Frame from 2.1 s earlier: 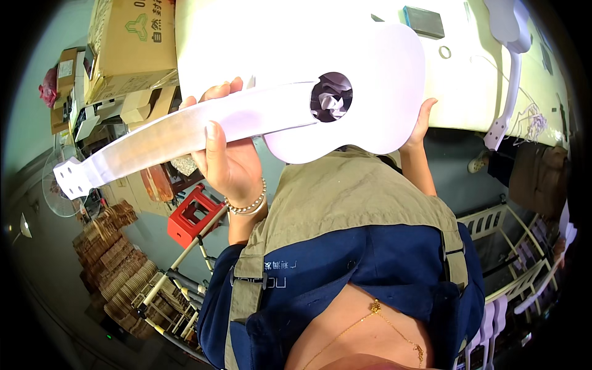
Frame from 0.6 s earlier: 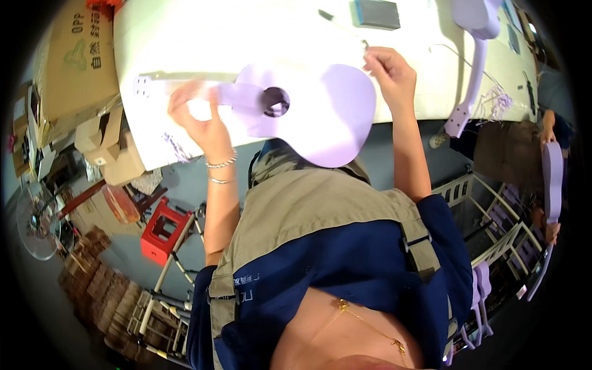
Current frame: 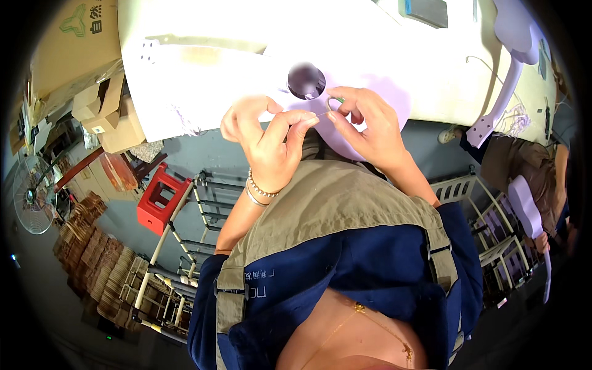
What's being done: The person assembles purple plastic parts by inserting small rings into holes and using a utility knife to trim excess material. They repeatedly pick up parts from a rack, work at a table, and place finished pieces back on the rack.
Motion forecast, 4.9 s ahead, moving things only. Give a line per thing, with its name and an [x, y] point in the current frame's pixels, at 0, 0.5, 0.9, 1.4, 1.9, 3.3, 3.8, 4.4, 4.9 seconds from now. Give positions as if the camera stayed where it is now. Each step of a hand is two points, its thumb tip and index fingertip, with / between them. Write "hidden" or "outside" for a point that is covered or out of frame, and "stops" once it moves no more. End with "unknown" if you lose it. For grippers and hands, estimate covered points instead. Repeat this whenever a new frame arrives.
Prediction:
purple ukulele: [276, 74] [276, 74] [276, 74] [269, 72] [262, 127] [185, 181] [196, 182] [195, 175] [203, 170]
small ring-shaped tape roll: [335, 104] [448, 70] [443, 77] stops
left hand: [309, 120]/[304, 117] [297, 91]/[289, 93] [291, 55]/[280, 54] [205, 43]/[190, 54] [115, 151]/[114, 95] [131, 196]/[131, 173] [195, 153]/[199, 146] [133, 190]/[129, 176] [149, 186]/[99, 139]
right hand: [336, 114]/[335, 108] [456, 65]/[457, 56] [441, 69]/[453, 61] [414, 113]/[414, 98] [420, 107]/[396, 79] [337, 122]/[364, 48] [284, 233]/[236, 145] [323, 114]/[336, 35] [343, 88]/[368, 31]

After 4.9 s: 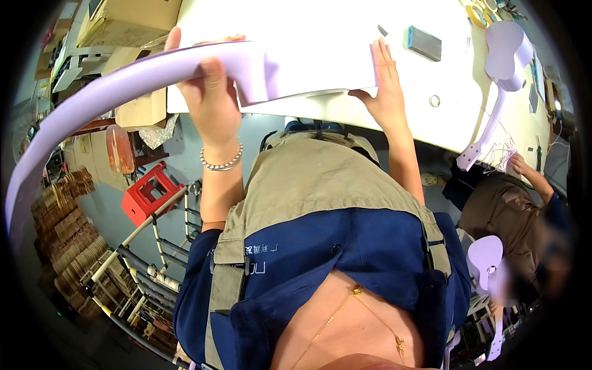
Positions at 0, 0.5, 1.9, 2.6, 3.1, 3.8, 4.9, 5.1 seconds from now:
purple ukulele: [250, 67] [241, 56] [338, 43] [334, 49] [337, 43] [251, 69] [168, 187] [173, 175]
left hand: [209, 58]/[178, 32] [186, 41]/[197, 16] [342, 40]/[331, 10] [304, 32]/[328, 10] unknown
right hand: [350, 90]/[373, 43] [362, 68]/[385, 48] [366, 131]/[376, 120] [398, 137]/[408, 126] [435, 123]/[421, 100] [362, 81]/[333, 91] [121, 176]/[87, 85] unknown

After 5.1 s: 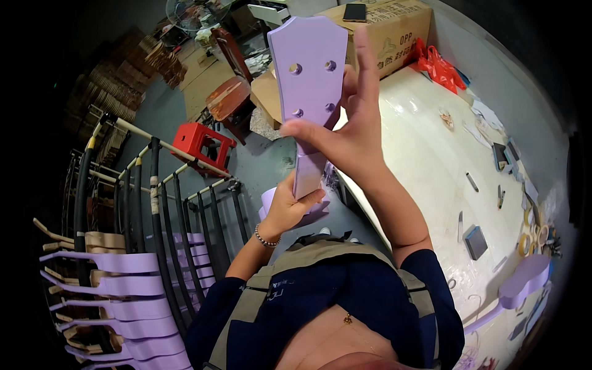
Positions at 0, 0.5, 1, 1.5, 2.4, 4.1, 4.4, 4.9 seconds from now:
purple ukulele: [309, 168] [302, 170] [311, 164] [368, 181] [409, 211] [411, 205] stops
utility blade with yellow grip: hidden hidden hidden hidden hidden [466, 233] [451, 253] [441, 260]
brown wax filler stick: [472, 182] [472, 182] [472, 182] [472, 182] [472, 182] [456, 212] [447, 228] [433, 229]
left hand: [321, 192]/[318, 179] [314, 190]/[313, 176] [314, 190]/[316, 175] [345, 178]/[342, 173] [406, 219]/[391, 202] [463, 216]/[463, 219] [452, 234]/[451, 235] [439, 242]/[438, 237]
right hand: [290, 126]/[351, 38] [340, 73]/[349, 44] [366, 84]/[381, 55] [431, 173]/[449, 166] [473, 236]/[473, 235] [469, 238]/[462, 237] [453, 255]/[448, 254] [442, 263]/[440, 259]

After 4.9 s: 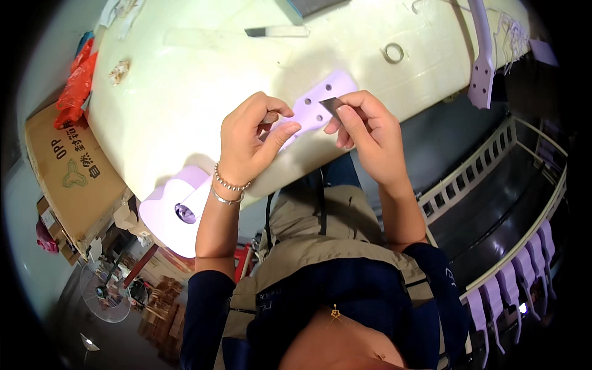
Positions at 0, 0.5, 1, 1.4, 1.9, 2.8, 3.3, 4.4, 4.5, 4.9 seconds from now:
utility blade with yellow grip: [335, 109] [348, 89] [245, 74] [254, 120] [304, 135] [322, 152] [318, 158] [325, 115] stops
brown wax filler stick: [268, 120] [227, 109] [186, 100] [204, 131] [151, 103] [297, 151] [299, 158] [243, 101] stops
crumpled stained white rag: [119, 71] [151, 68] [229, 71] [240, 125] [178, 88] [174, 76] stops
left hand: [293, 116]/[283, 114] [126, 67]/[119, 61] [206, 79]/[218, 72] [236, 127]/[231, 123] [174, 89]/[167, 84] [319, 165]/[302, 147] [318, 173]/[305, 157] [273, 89]/[265, 91] stops
right hand: [341, 110]/[333, 107] [350, 86]/[342, 85] [253, 76]/[259, 74] [257, 124]/[266, 118] [309, 142]/[314, 140] [327, 153]/[327, 150] [323, 158]/[324, 160] [329, 128]/[331, 112] [331, 127]/[330, 111] [339, 126]/[329, 110]

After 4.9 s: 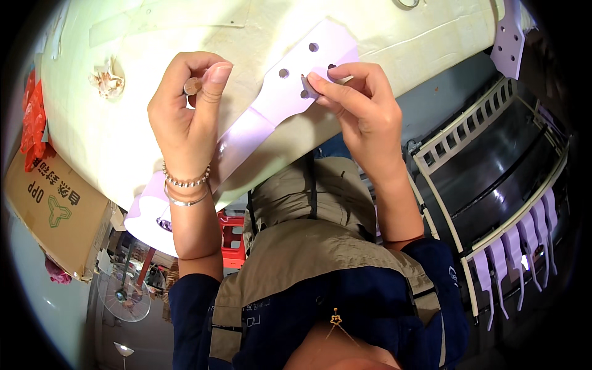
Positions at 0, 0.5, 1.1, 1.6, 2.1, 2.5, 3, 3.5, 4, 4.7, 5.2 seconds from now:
utility blade with yellow grip: [310, 87] [310, 85] [309, 77] [308, 78] [308, 76] [319, 82] [311, 87] [313, 86] [315, 87] outside hidden
brown wax filler stick: [192, 87] [188, 85] [185, 84] [189, 82] [187, 82] [185, 83] [187, 80] [192, 79] [192, 75] outside outside
left hand: [227, 64]/[218, 68] [223, 61]/[216, 68] [218, 60]/[212, 66] [222, 59]/[215, 65] [219, 60]/[212, 65] [218, 60]/[211, 66] [218, 58]/[214, 63] [223, 58]/[219, 64] [224, 54]/[217, 58] outside [134, 126]/[135, 122]
right hand: [331, 95]/[316, 78] [333, 92]/[316, 76] [326, 88]/[314, 67] [331, 86]/[313, 67] [328, 85]/[314, 66] [326, 95]/[322, 70] [322, 100]/[317, 79] [334, 93]/[320, 74] [342, 92]/[328, 74] outside unknown

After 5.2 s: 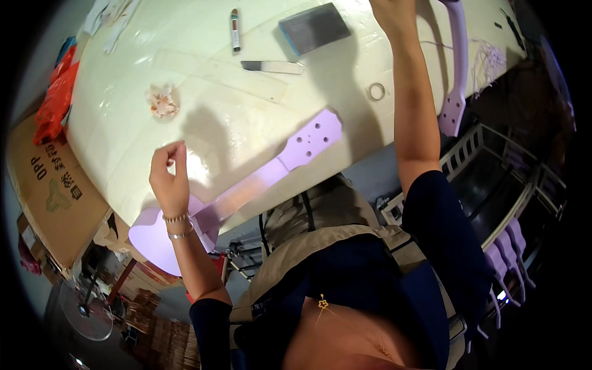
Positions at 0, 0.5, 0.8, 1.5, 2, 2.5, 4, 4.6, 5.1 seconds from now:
purple ukulele: [227, 203] [227, 203] [227, 203] [227, 203] [227, 203] [201, 171] outside [290, 365] [294, 357]
small ring-shaped tape roll: [376, 92] [347, 134] [335, 180] [368, 124] [387, 90] hidden hidden hidden hidden
left hand: [182, 147]/[181, 144] [297, 170]/[294, 156] [326, 190]/[324, 181] [305, 167]/[300, 163] [274, 132]/[249, 100] [133, 247]/[131, 247] [305, 298]/[319, 298] [318, 296]/[328, 294] [317, 295]/[326, 292]
right hand: outside [349, 148]/[350, 144] [337, 192]/[339, 187] [389, 122]/[396, 109] [377, 91]/[387, 82] [230, 179]/[222, 177] outside outside outside

